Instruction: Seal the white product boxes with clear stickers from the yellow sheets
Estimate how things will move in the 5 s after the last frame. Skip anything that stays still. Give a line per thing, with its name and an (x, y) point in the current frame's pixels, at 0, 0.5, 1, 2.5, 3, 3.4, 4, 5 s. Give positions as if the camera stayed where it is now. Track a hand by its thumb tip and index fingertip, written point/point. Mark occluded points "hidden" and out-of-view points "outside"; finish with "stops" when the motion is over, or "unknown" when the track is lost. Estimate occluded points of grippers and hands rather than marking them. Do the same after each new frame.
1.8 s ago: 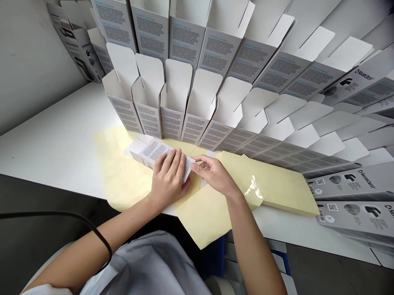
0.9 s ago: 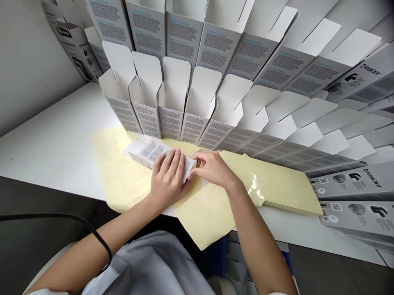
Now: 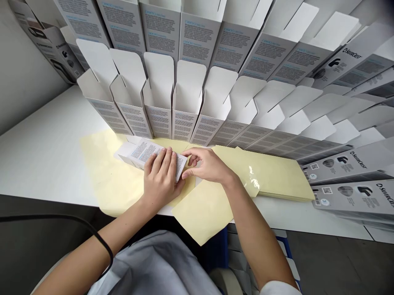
right hand: (182, 172)/(181, 161) (181, 161)/(181, 160) (181, 164)/(181, 159) (182, 162)/(181, 161) (181, 170)/(183, 158) (187, 169)/(187, 165) stops

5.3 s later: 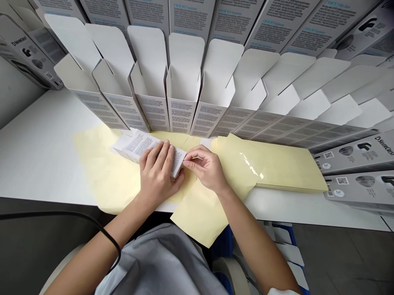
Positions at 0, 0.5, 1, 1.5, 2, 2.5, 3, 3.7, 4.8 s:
white product box: (150, 150) (148, 151) (156, 154) (146, 151) (146, 150) (134, 136) (199, 132) hidden outside
left hand: (182, 169)/(177, 145) (174, 177)/(182, 147) (182, 174)/(189, 149) (178, 164)/(193, 150) (178, 163)/(191, 148) (184, 179)/(209, 171) (203, 177)/(195, 121) unknown
right hand: (182, 161)/(184, 163) (183, 161)/(186, 156) (176, 171)/(185, 152) (179, 170)/(184, 156) (181, 169)/(183, 153) (189, 183)/(187, 144) (207, 214)/(217, 143) unknown

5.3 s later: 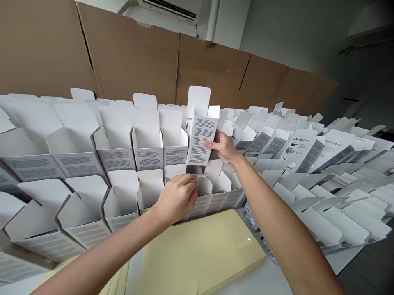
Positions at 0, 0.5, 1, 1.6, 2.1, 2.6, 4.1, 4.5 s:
white product box: (201, 134) (199, 144) (200, 145) (196, 146) stops
left hand: (192, 186)/(196, 191) (192, 188)/(196, 193) (192, 189)/(196, 194) (192, 190)/(195, 194) (199, 186)/(191, 174) (131, 256)/(137, 243) outside outside
right hand: (202, 143)/(200, 133) (197, 156)/(196, 142) (198, 158)/(195, 146) (197, 167)/(194, 156) (201, 150)/(208, 148) (156, 221)/(153, 218) outside outside

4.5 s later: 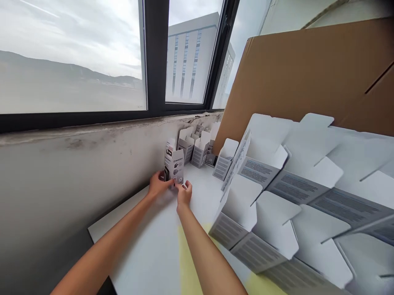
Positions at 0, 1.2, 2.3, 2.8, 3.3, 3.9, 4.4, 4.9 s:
white product box: (174, 166) outside stops

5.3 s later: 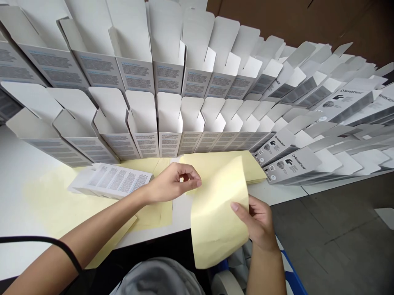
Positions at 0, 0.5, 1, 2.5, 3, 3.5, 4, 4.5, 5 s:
yellow sticker sheet: (219, 213) (224, 177) (222, 172) stops
left hand: (203, 184)/(199, 188) (193, 178)/(189, 184) (185, 181)/(185, 186) (151, 189)/(145, 173) (150, 187)/(145, 172) (148, 187)/(140, 172) stops
right hand: (233, 200)/(231, 202) (247, 189)/(245, 190) (231, 184)/(232, 203) (163, 181)/(163, 189) (156, 178)/(157, 185) (152, 180)/(152, 185) (148, 182)/(150, 187) (147, 183)/(149, 187) (145, 185)/(149, 190)

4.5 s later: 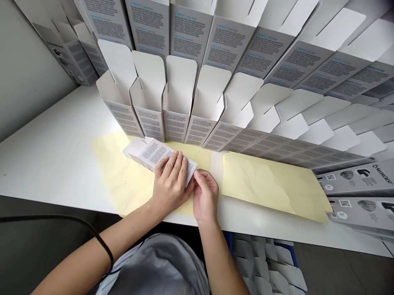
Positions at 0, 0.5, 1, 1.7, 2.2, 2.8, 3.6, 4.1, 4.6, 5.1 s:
right hand: (196, 172)/(196, 176) (194, 173)/(195, 179) (190, 172)/(196, 177) (187, 172)/(193, 161) (198, 172)/(197, 178) (190, 173)/(196, 173) (194, 167)/(192, 162) (199, 166)/(192, 162) (189, 171)/(190, 162) (186, 174)/(188, 160)

